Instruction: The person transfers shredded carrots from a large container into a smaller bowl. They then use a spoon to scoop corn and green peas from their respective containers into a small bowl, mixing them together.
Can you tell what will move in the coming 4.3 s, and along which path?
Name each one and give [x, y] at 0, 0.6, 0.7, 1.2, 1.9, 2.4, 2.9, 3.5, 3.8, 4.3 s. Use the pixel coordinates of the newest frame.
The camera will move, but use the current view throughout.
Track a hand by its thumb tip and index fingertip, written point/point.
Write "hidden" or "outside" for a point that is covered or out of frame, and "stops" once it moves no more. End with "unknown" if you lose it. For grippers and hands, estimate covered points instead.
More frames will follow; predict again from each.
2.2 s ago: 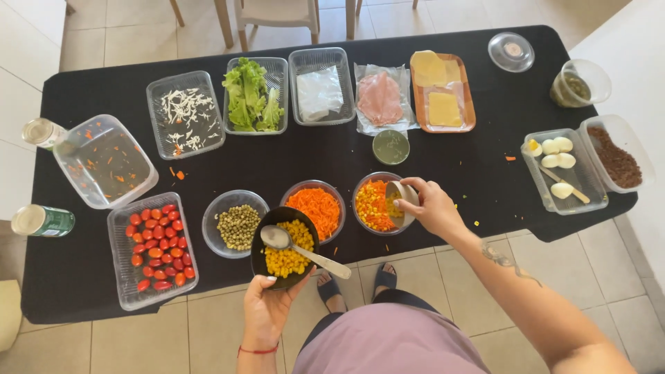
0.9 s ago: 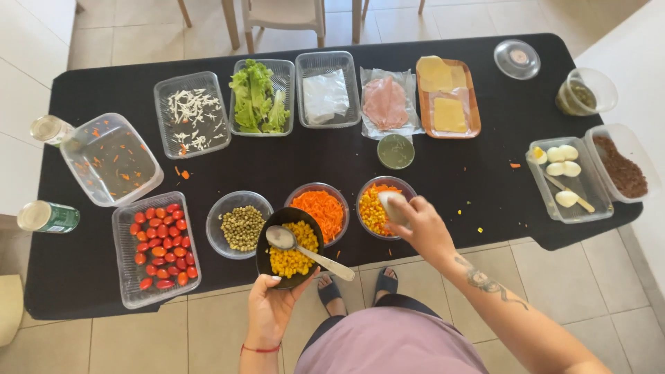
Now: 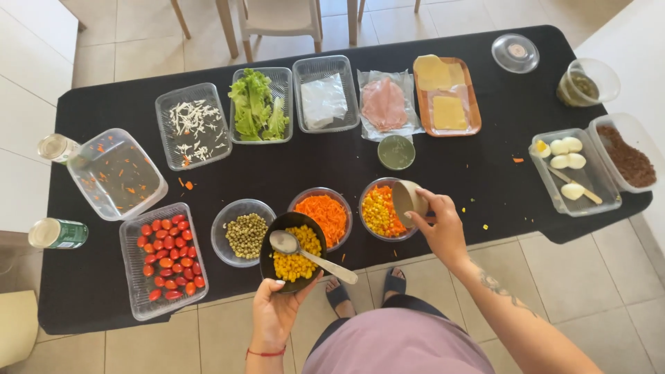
black bowl of corn: [293, 252] [286, 247] [284, 246] [270, 211] [286, 150] [282, 136] [275, 137] [271, 139] [282, 139] [284, 135]
metal spoon: [310, 256] [303, 252] [301, 252] [290, 224] [311, 167] [303, 163] [325, 153] [334, 142] [307, 148] [307, 161]
small tan bowl: [409, 203] [380, 164] [354, 158] [314, 145] stops
left hand: [282, 279]/[291, 250] [277, 275]/[281, 247] [275, 274]/[279, 247] [267, 230]/[271, 213] [277, 160]/[268, 147] [274, 146]/[263, 134] [268, 148]/[258, 138] [263, 152]/[254, 142] [270, 149]/[264, 140] [275, 146]/[268, 136]
right hand: [408, 212]/[415, 189] [399, 155]/[393, 152] [373, 149]/[370, 145] [324, 154]/[332, 161] [326, 176]/[317, 160] [313, 158]/[306, 153] [333, 150]/[327, 144] [343, 153]/[332, 139] [322, 151]/[306, 138] [317, 155]/[307, 150]

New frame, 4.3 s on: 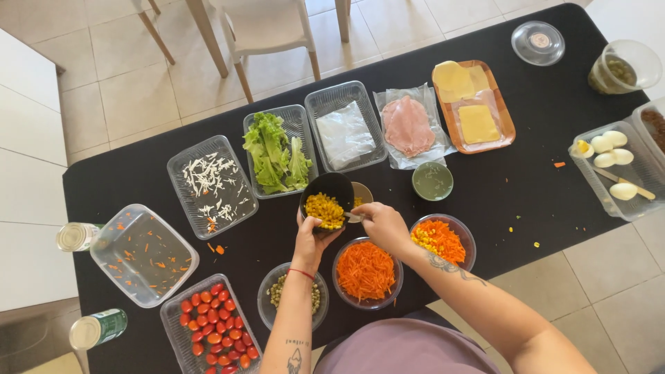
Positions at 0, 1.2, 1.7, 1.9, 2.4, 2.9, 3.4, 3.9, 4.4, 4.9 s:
black bowl of corn: [326, 202] [310, 210] [320, 208] [319, 207] [310, 210] [305, 217] [304, 215] [297, 218] [296, 224] [296, 224]
metal spoon: [347, 214] [370, 192] [341, 224] [346, 217] [367, 204] [380, 205] [324, 221] [305, 235] stops
small tan bowl: [359, 197] [359, 197] [359, 197] [359, 197] [359, 197] [359, 197] [359, 197] [351, 201] [381, 217] [375, 285]
left hand: [322, 220]/[306, 201] [306, 229]/[292, 214] [315, 226]/[300, 206] [313, 226]/[299, 206] [305, 229]/[292, 212] [298, 236]/[283, 221] [282, 214]/[283, 216] [272, 218]/[270, 223] [259, 263]/[257, 259] [282, 324]/[286, 314]
right hand: [365, 218]/[353, 213] [388, 212]/[373, 198] [359, 228]/[345, 221] [365, 224]/[350, 215] [385, 216]/[371, 204] [391, 220]/[381, 205] [332, 229]/[334, 218] [365, 210]/[370, 195] [396, 228]/[403, 204] [376, 297]/[370, 270]

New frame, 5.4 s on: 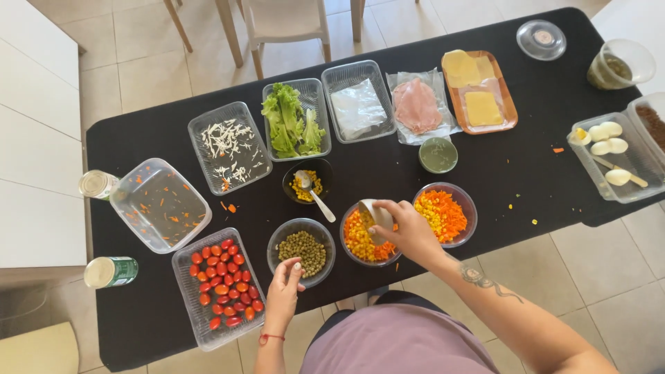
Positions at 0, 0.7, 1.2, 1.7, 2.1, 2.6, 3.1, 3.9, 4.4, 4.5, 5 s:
small tan bowl: [375, 218] [376, 235] [385, 230] [386, 222] [382, 211] [420, 212] [422, 219] [416, 211] [533, 205] [548, 214] [586, 235]
left hand: [297, 264]/[301, 260] [310, 268]/[313, 263] [354, 244]/[353, 229] [373, 244]/[375, 232] [371, 237]/[375, 228] [360, 224]/[363, 220] [396, 230]/[401, 217] [366, 252]/[370, 247] [423, 227]/[427, 224] [433, 221]/[437, 216] [437, 202]/[442, 204]
right hand: [372, 229]/[373, 208] [371, 253]/[372, 227] [392, 239]/[394, 211] [388, 242]/[386, 215] [384, 235]/[383, 209] [421, 226]/[432, 203] [434, 220]/[437, 204] [419, 228]/[426, 204] [553, 219]/[561, 211] [568, 230]/[575, 223] [599, 251]/[606, 248]

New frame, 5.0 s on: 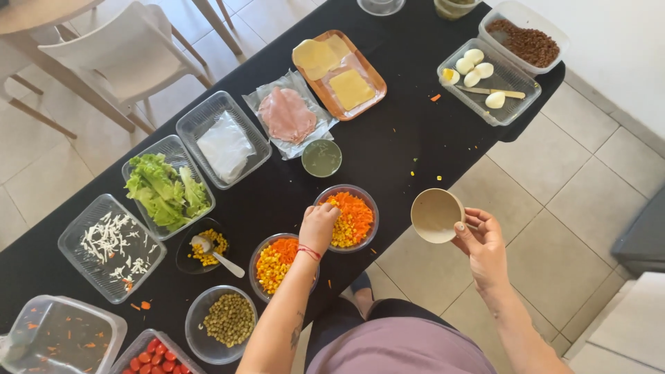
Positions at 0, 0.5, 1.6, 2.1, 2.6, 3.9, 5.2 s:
metal spoon: [217, 256] [217, 256] [215, 254] [210, 247] [219, 296] [212, 338] [236, 330]
small tan bowl: [437, 215] [412, 217] outside outside outside [161, 371] [174, 349]
left hand: [331, 214]/[336, 214] [348, 243]/[346, 240] outside outside outside outside/[148, 362] [139, 366]/[157, 349]
right hand: [459, 221]/[469, 210] [439, 217]/[438, 205] [214, 277]/[218, 264] [218, 270]/[210, 270] [209, 327]/[202, 319] outside [214, 372]/[207, 358]

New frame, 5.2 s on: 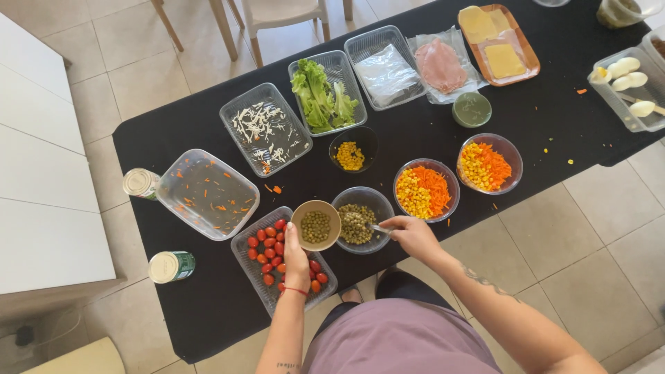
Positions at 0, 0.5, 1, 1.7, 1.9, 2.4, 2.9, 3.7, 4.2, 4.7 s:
metal spoon: [374, 226] [352, 210] [371, 225] [380, 213] [358, 215] [371, 212] [407, 204] stops
small tan bowl: [315, 225] [331, 223] [335, 227] [327, 223] [335, 222] [330, 220] [474, 188] [505, 152] [475, 168] [461, 161]
left hand: [289, 227]/[294, 223] [304, 219]/[312, 215] [307, 222]/[315, 222] [301, 220]/[309, 217] [309, 217]/[317, 214] [305, 219]/[312, 213] [433, 170]/[431, 157] [409, 194]/[400, 184] [422, 180]/[411, 182] [401, 196]/[393, 194]
right hand: [393, 235]/[380, 226] [388, 231]/[366, 218] [384, 237]/[375, 232] [402, 226]/[385, 215] [388, 236]/[372, 225] [390, 224]/[379, 213] [501, 189]/[490, 177] [528, 152]/[519, 139] [482, 164]/[478, 145] [462, 161]/[462, 143]

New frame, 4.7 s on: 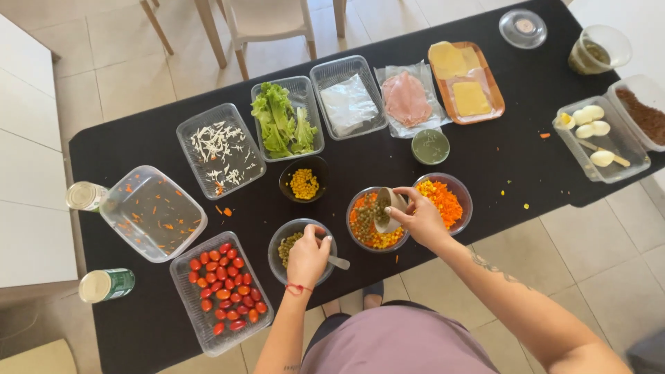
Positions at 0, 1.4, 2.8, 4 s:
metal spoon: [332, 259] [332, 259] [315, 256] [304, 278]
small tan bowl: [389, 210] [424, 211] [261, 246] [279, 260]
left hand: [329, 239]/[323, 235] [388, 243]/[373, 211] [235, 250]/[242, 242] [263, 255]/[269, 239]
right hand: [388, 211]/[393, 191] [425, 225]/[440, 200] [324, 267]/[332, 250] [316, 285]/[308, 272]

